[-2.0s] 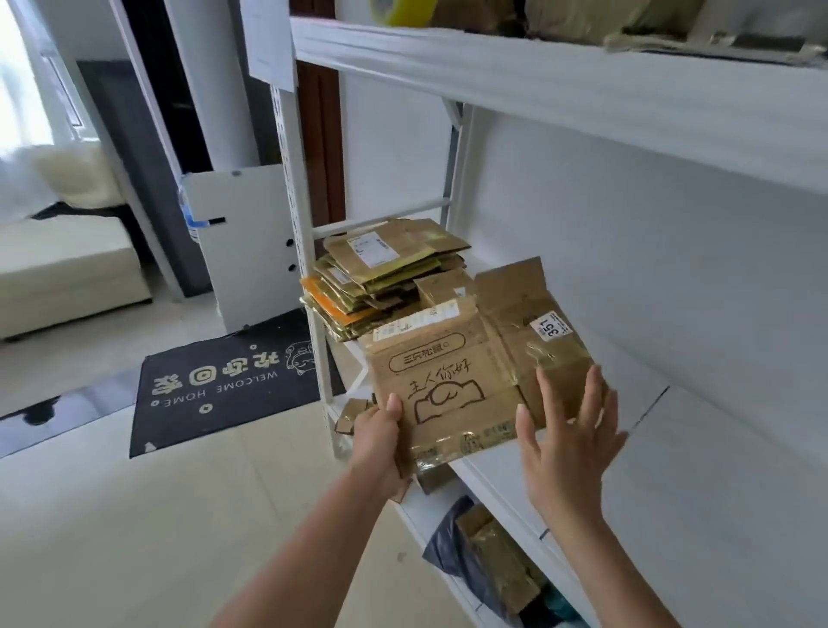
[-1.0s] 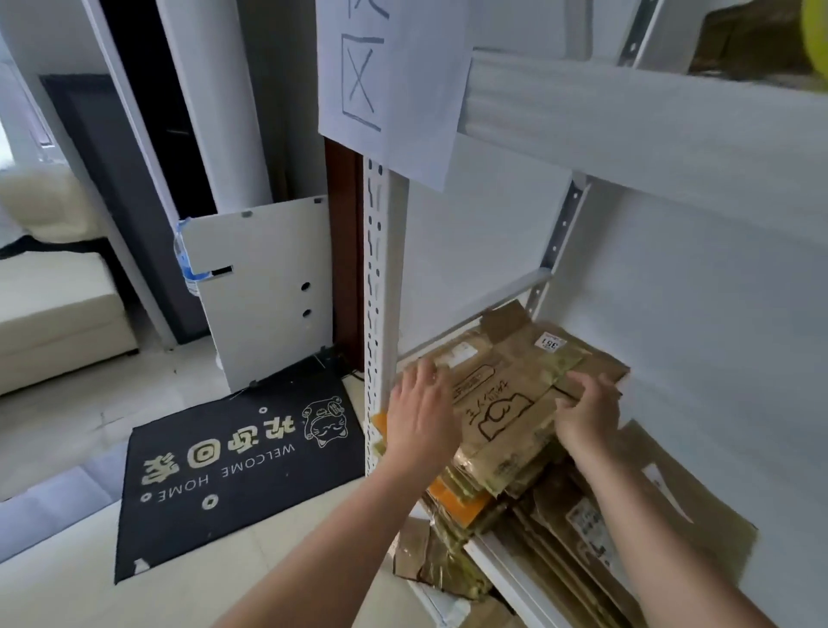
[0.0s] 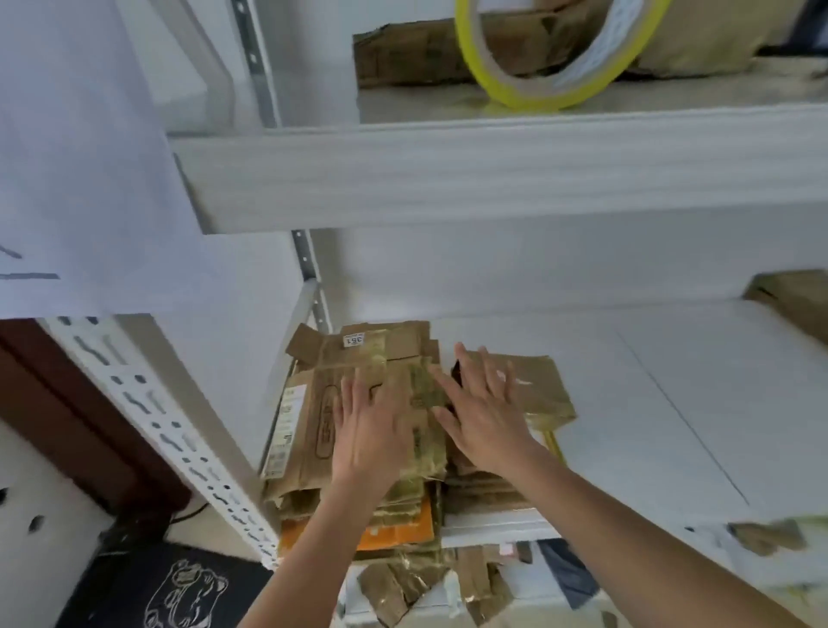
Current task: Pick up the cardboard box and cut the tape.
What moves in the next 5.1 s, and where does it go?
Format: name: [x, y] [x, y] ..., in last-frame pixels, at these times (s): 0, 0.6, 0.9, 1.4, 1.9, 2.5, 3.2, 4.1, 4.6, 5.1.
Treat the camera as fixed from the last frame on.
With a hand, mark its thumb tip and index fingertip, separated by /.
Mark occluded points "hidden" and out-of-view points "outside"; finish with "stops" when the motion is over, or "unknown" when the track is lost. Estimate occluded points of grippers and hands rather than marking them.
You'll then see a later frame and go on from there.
narrow taped cardboard box: [796, 300] [796, 300] [796, 300] [796, 300] [789, 318] [788, 326] [747, 407] [711, 457] [735, 468] [743, 468]
pink utility knife: hidden outside outside outside outside outside outside outside outside [823, 397]
left hand: [399, 403]/[393, 365] [827, 462]/[811, 405] outside outside outside outside outside [814, 437]/[791, 442] outside/[804, 451] outside/[822, 450]
right hand: [436, 403]/[432, 364] outside outside outside outside outside outside outside outside outside

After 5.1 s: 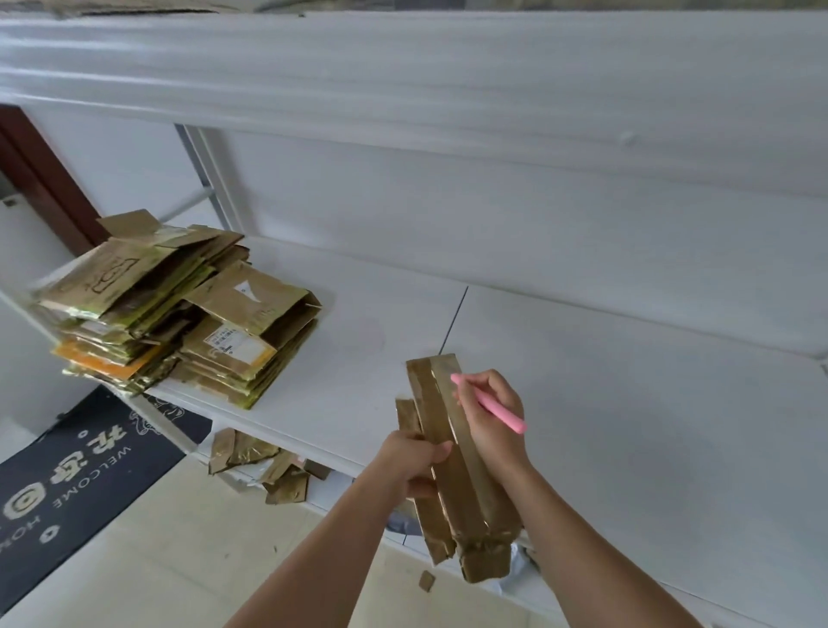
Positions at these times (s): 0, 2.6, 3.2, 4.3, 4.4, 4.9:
narrow taped cardboard box: [457, 460] [474, 467] [466, 438] [473, 428] stops
pink utility knife: [489, 403] [608, 578] [586, 473] [604, 493] [603, 494] [590, 520]
left hand: [454, 444]/[446, 446] [429, 421]/[427, 362] [463, 408]/[422, 371] [498, 449]/[498, 386] stops
right hand: [462, 386]/[461, 388] [575, 527]/[588, 542] [573, 436]/[570, 446] [592, 456]/[591, 465] [592, 456]/[589, 464] [576, 471]/[574, 488]

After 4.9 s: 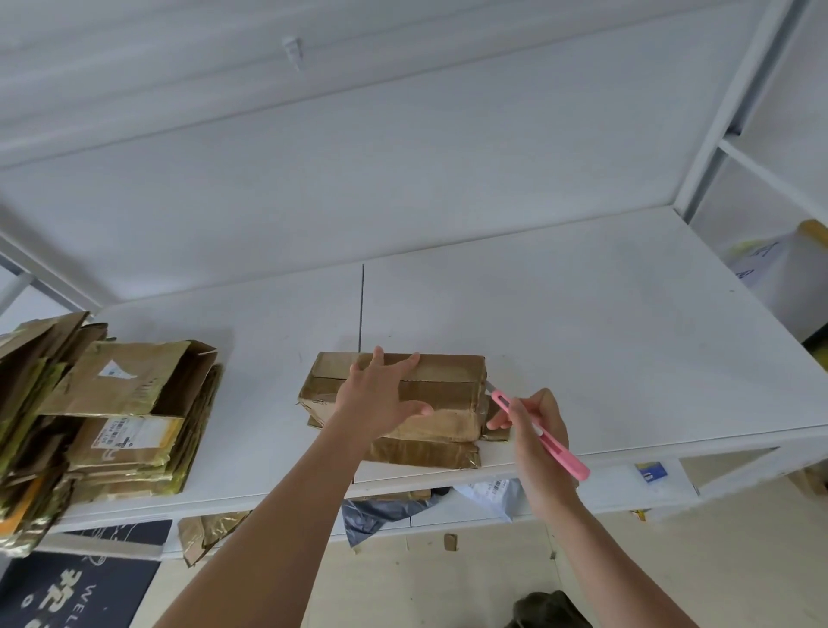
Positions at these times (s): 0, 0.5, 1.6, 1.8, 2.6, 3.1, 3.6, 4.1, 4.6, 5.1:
narrow taped cardboard box: [399, 404] [398, 403] [437, 418] [441, 418] [449, 386] stops
pink utility knife: [538, 433] [536, 428] [556, 454] [561, 453] [589, 430] [582, 420] [585, 458] [579, 440] [582, 438] [573, 440]
left hand: [433, 410]/[416, 349] [435, 409]/[415, 350] [401, 373]/[347, 360] [401, 382]/[372, 351] [470, 385]/[446, 337] stops
right hand: [508, 398]/[512, 413] [509, 397]/[512, 410] [540, 416]/[542, 430] [551, 414]/[551, 425] [570, 392]/[572, 405] [563, 384]/[563, 400] [556, 416]/[557, 429] [555, 397]/[558, 415] [555, 400]/[556, 413] [548, 397]/[557, 413]

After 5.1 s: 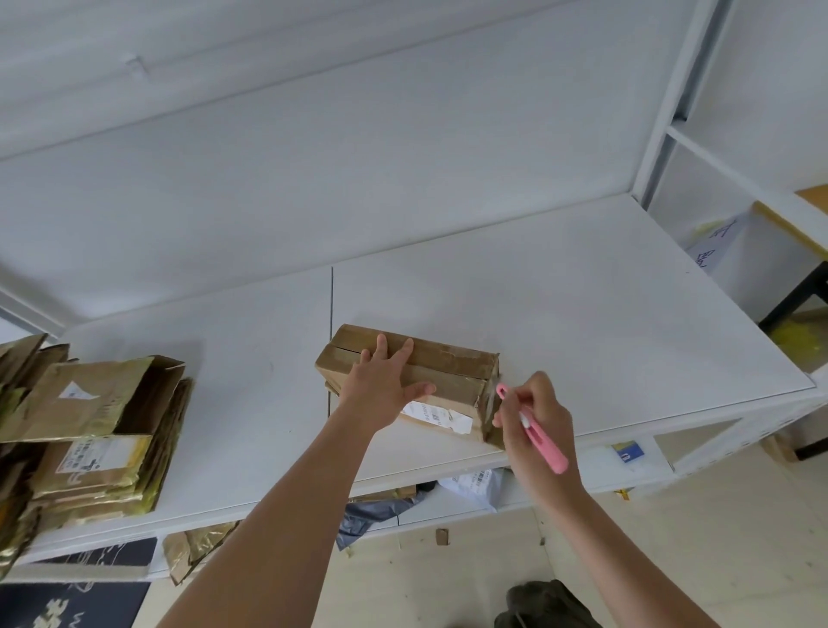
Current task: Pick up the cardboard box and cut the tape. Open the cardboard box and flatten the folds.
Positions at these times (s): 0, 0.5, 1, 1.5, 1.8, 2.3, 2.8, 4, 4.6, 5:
narrow taped cardboard box: [411, 381] [411, 381] [415, 380] [417, 383] [397, 411] [345, 436] [343, 437] [357, 440] [320, 423] [349, 435]
pink utility knife: [532, 429] [530, 433] [604, 400] [626, 365] stops
left hand: [433, 383]/[410, 336] [433, 383]/[409, 335] [433, 382]/[409, 334] [432, 384]/[407, 336] [368, 400]/[300, 365] [333, 424]/[316, 424] [323, 432]/[313, 424] [349, 413]/[334, 427] [295, 434]/[300, 420] [284, 475]/[233, 469]
right hand: [506, 388]/[514, 404] [503, 392]/[513, 406] [594, 365]/[593, 371] [516, 332]/[509, 316] [432, 395]/[421, 378] [345, 422]/[354, 398] [331, 433]/[345, 424] [367, 429]/[381, 428] [376, 396]/[380, 417] [389, 411]/[341, 394]

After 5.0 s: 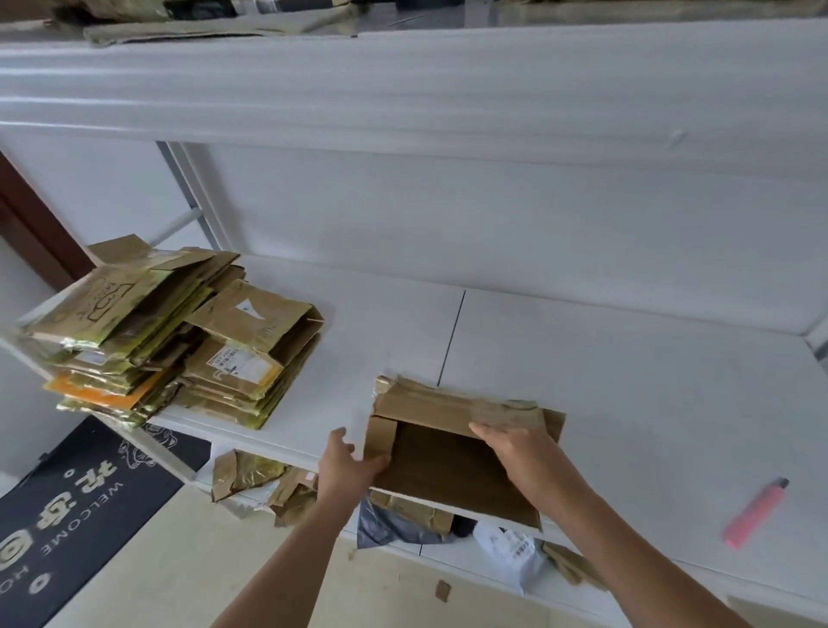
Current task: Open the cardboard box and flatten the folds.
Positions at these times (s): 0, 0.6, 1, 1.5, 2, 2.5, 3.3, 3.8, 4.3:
narrow taped cardboard box: [459, 447] [465, 449] [471, 437] [461, 448] [441, 474] [445, 469] [199, 324] [60, 280] [98, 301]
left hand: [389, 454]/[344, 427] [384, 437]/[394, 396] [390, 425]/[405, 385] [366, 467]/[388, 428] [357, 523]/[370, 504] [376, 498]/[343, 463] [158, 396]/[165, 394] [17, 355]/[6, 339] [75, 320]/[93, 300]
right hand: [507, 442]/[469, 407] [516, 440]/[517, 401] [518, 447]/[570, 418] [576, 504]/[539, 449] [506, 483]/[508, 494] [484, 478]/[492, 439] [265, 345]/[296, 289] [148, 272]/[162, 230] [173, 297]/[182, 275]

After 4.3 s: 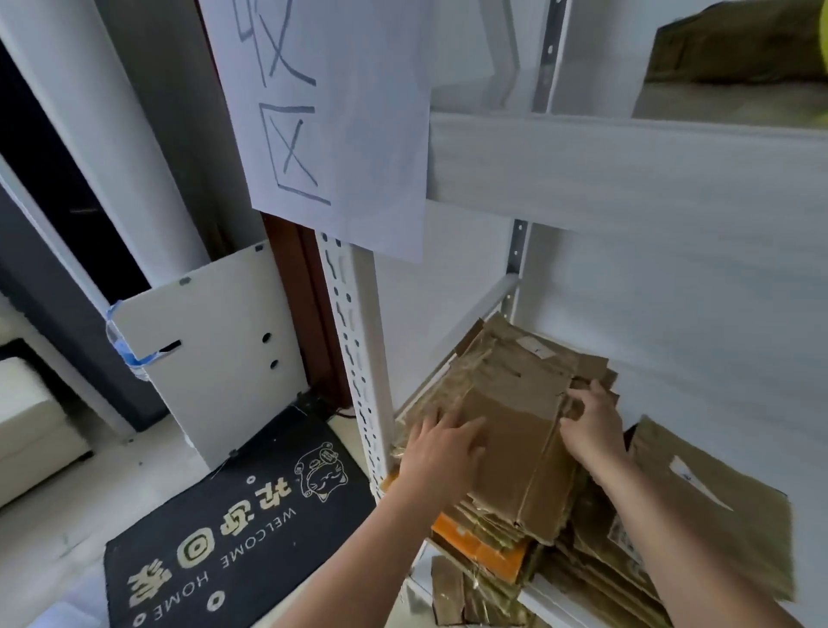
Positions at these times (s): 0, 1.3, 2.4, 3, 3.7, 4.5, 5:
small flattened cardboard with triangular label: [712, 502] [712, 502] [712, 502] [645, 535] [676, 519] [690, 597] [745, 586]
left hand: [480, 441]/[486, 409] [489, 434]/[493, 399] [495, 425]/[487, 389] [583, 450]/[579, 408] [602, 467]/[600, 403] outside/[669, 540] [683, 554]/[645, 495]
right hand: [567, 422]/[567, 388] [518, 433]/[553, 406] [561, 427]/[578, 388] [646, 563]/[653, 541] [689, 538]/[716, 516] [737, 590]/[741, 600] [818, 594]/[822, 596]

